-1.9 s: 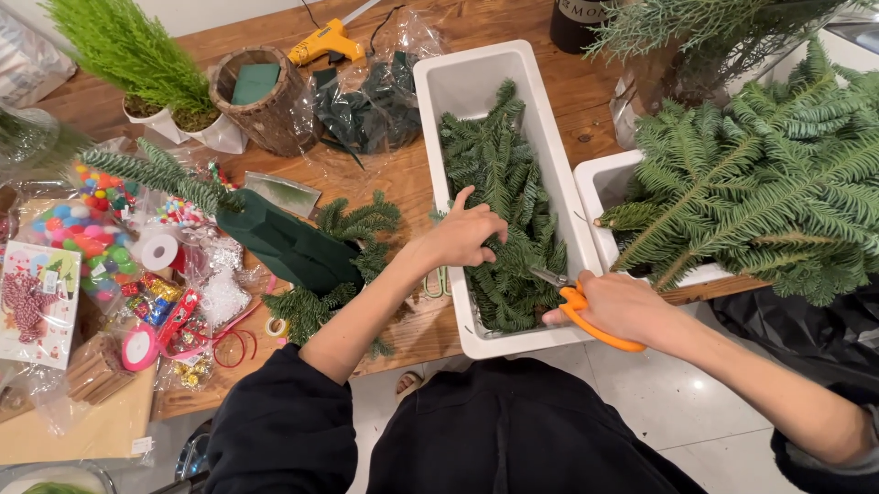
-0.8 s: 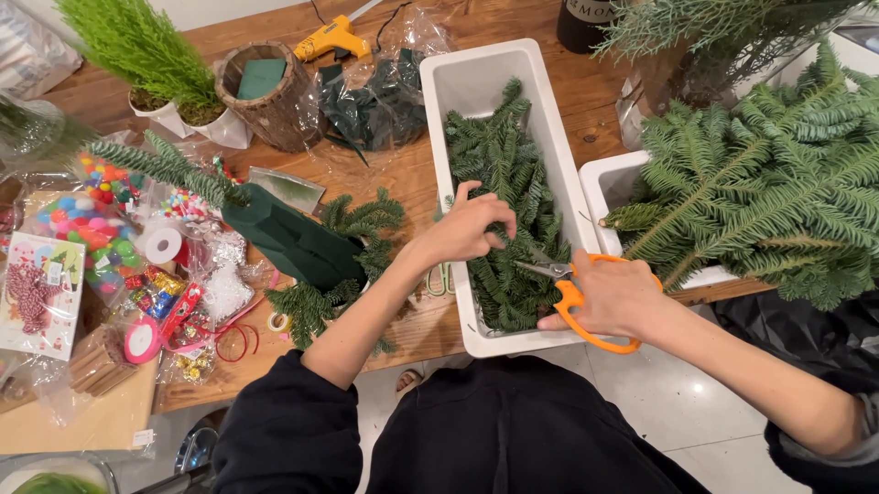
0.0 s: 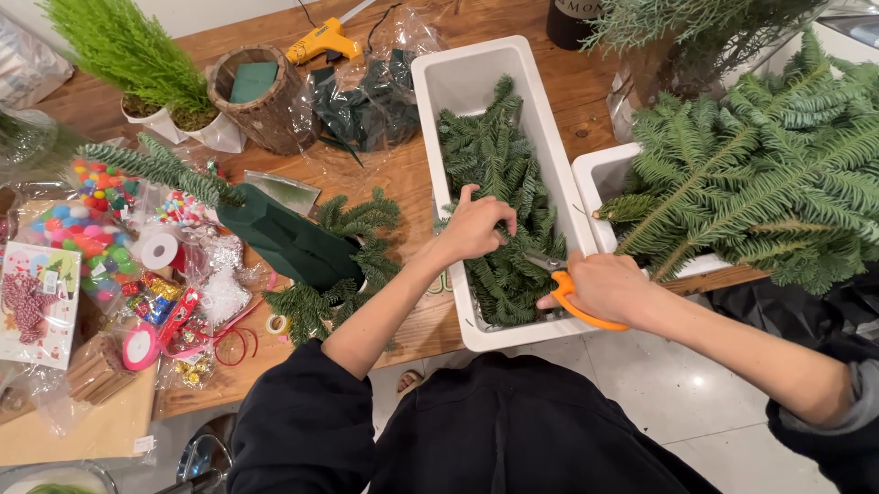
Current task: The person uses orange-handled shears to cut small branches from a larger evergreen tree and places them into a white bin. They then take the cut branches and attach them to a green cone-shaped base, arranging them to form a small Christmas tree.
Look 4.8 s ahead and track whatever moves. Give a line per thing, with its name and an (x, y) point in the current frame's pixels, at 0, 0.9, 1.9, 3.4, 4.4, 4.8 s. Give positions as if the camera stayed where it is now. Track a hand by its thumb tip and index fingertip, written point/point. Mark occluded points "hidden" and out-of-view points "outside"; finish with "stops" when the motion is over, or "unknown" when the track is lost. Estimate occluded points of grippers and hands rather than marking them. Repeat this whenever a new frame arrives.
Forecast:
orange-handled shears: (570, 290) (603, 270) (607, 269) (568, 279) (587, 266) (588, 264)
small dark fir branch: (511, 250) (506, 236) (508, 227) (500, 251) (490, 142) (481, 110)
left hand: (506, 241)/(511, 236) (490, 222)/(492, 216) (506, 219)/(505, 207) (510, 244)/(503, 237) (497, 108)/(487, 102) (497, 171)/(484, 171)
right hand: (563, 297)/(584, 285) (563, 289)/(601, 277) (574, 267)/(596, 287) (531, 269)/(552, 295) (566, 245)/(569, 262) (565, 245)/(566, 261)

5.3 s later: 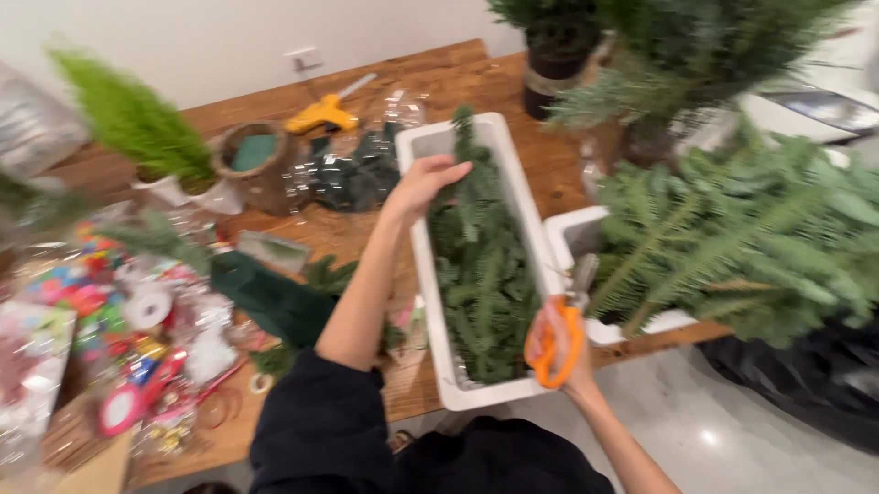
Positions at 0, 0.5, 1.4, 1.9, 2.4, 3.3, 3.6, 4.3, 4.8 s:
orange-handled shears: (564, 325) (597, 350) (592, 349) (610, 340) (831, 330) outside (859, 380) (664, 347) (575, 343)
forked fir branch with thick stem: hidden (723, 240) (496, 235) (495, 240) (658, 216) outside outside (710, 268) (512, 304)
broad light green fir branch: hidden hidden hidden hidden (702, 217) (683, 202) (702, 163) (669, 204) hidden
left hand: (471, 168)/(464, 171) (708, 303)/(700, 249) (437, 240)/(403, 271) (445, 225)/(439, 240) (573, 218)/(585, 207) (615, 229)/(618, 231) (602, 203)/(608, 194) (591, 252)/(591, 216) (406, 251)/(380, 219)
right hand: (548, 306)/(542, 320) (594, 326)/(583, 331) (584, 328)/(574, 334) (588, 314)/(593, 313) (804, 282)/(840, 309) outside outside/(858, 351) (656, 336)/(635, 329) (559, 336)/(559, 357)

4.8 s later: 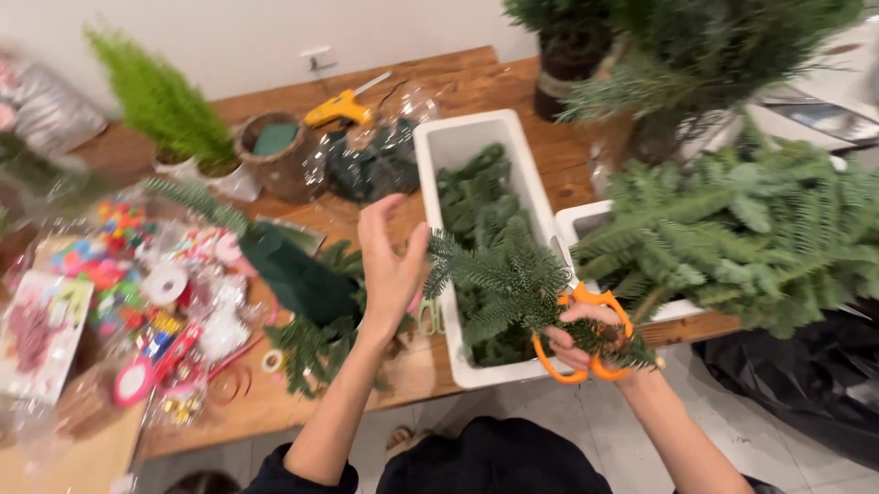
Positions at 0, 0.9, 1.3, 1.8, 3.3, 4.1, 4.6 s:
orange-handled shears: (582, 324) (386, 354) (402, 358) (414, 397) (459, 398) (483, 382) (405, 385)
forked fir branch with thick stem: (522, 285) (313, 367) (228, 307) (301, 275) (441, 306) (445, 266) (338, 360)
left hand: (425, 227)/(402, 195) (284, 404)/(281, 387) (231, 334)/(222, 323) (292, 305)/(287, 302) (403, 328)/(413, 314) (405, 298)/(401, 288) (290, 383)/(288, 366)
right hand: (566, 316)/(567, 337) (369, 319)/(354, 336) (382, 337)/(386, 344) (397, 366)/(400, 390) (452, 362)/(436, 387) (480, 347)/(465, 367) (372, 371)/(378, 378)

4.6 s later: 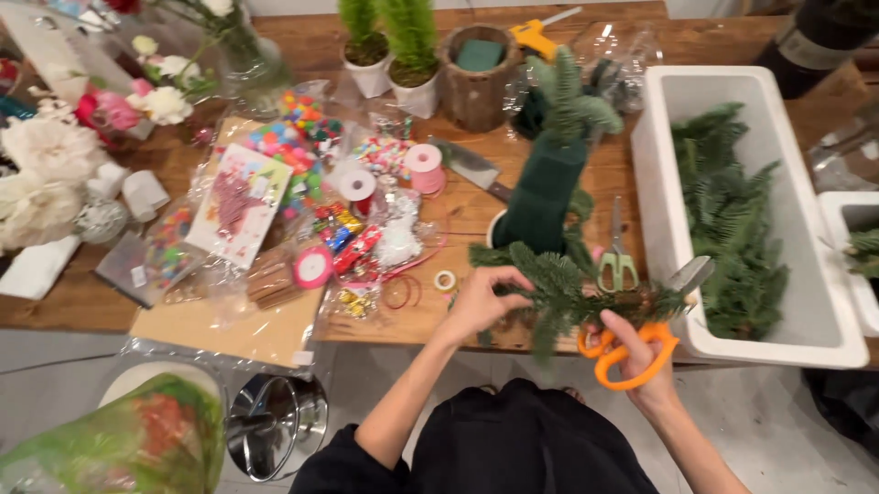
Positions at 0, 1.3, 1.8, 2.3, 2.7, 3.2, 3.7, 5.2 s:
orange-handled shears: (643, 336) (568, 271) (828, 353) (837, 335) (876, 303) (854, 292) (855, 256) (851, 320)
forked fir branch with thick stem: (577, 295) (514, 251) (698, 238) outside outside (829, 224) (842, 217) (837, 225)
left hand: (532, 305)/(533, 288) (485, 244)/(493, 231) (633, 253)/(634, 258) (801, 249)/(800, 241) (798, 243)/(795, 235) (754, 241)/(747, 231) (786, 269)/(780, 233) (796, 206)/(734, 206)
right hand: (603, 314)/(603, 322) (531, 265)/(557, 252) (854, 313)/(798, 312) (855, 291)/(776, 325) (872, 248)/(819, 316) (812, 255)/(809, 292) (812, 241)/(813, 246) (799, 317)/(851, 294)

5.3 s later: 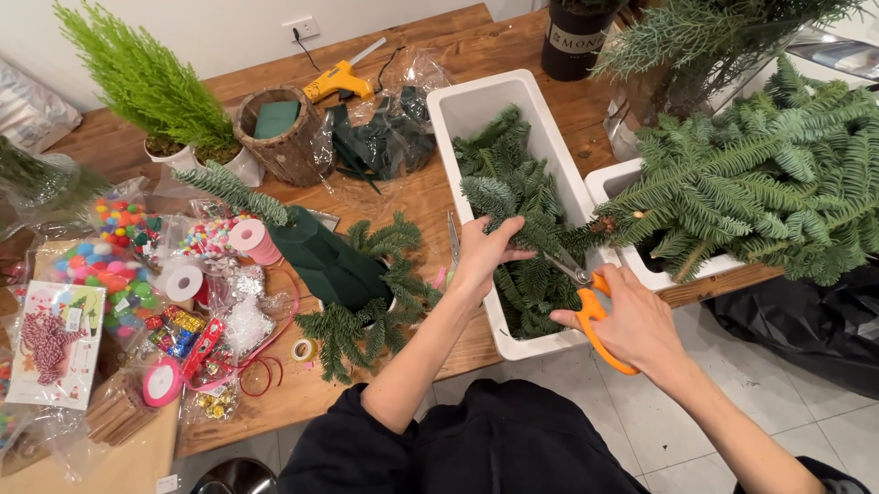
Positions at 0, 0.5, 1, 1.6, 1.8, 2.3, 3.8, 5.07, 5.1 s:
orange-handled shears: (592, 306) (594, 303) (598, 297) (600, 285) (600, 284) (625, 294) (467, 399) (362, 376) (362, 376)
short fir sprig: hidden hidden hidden hidden hidden (494, 202) (408, 291) (266, 346) (258, 347)
left hand: (518, 219)/(498, 219) (517, 227)/(491, 229) (527, 230)/(510, 229) (522, 227)/(520, 226) (524, 231)/(525, 229) (516, 212)/(523, 208) (413, 285)/(431, 293) (269, 346)/(268, 326) (266, 342)/(266, 321)
right hand: (548, 318)/(592, 283) (556, 317)/(594, 291) (567, 311)/(598, 290) (560, 300)/(597, 272) (559, 300)/(594, 282) (584, 292)/(601, 297) (438, 401)/(460, 400) (291, 343)/(293, 333) (304, 339)/(307, 329)

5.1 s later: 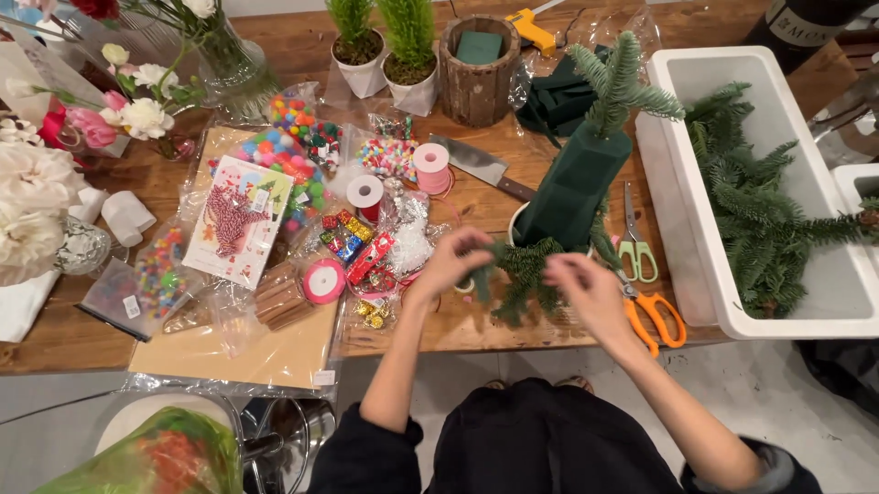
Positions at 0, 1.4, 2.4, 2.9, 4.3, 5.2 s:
short fir sprig: (485, 268) (498, 269) (501, 264) (507, 259) (514, 258) (532, 254)
left hand: (495, 264)/(498, 244) (504, 261)/(506, 252) (509, 256)/(510, 250) (515, 252)/(515, 246) (523, 247)/(520, 244) (540, 260)/(541, 256)
right hand: (552, 268)/(547, 260) (612, 234)/(615, 231) (548, 218)/(590, 152) (550, 215)/(595, 149) (553, 216)/(600, 152) (757, 218)/(752, 189)

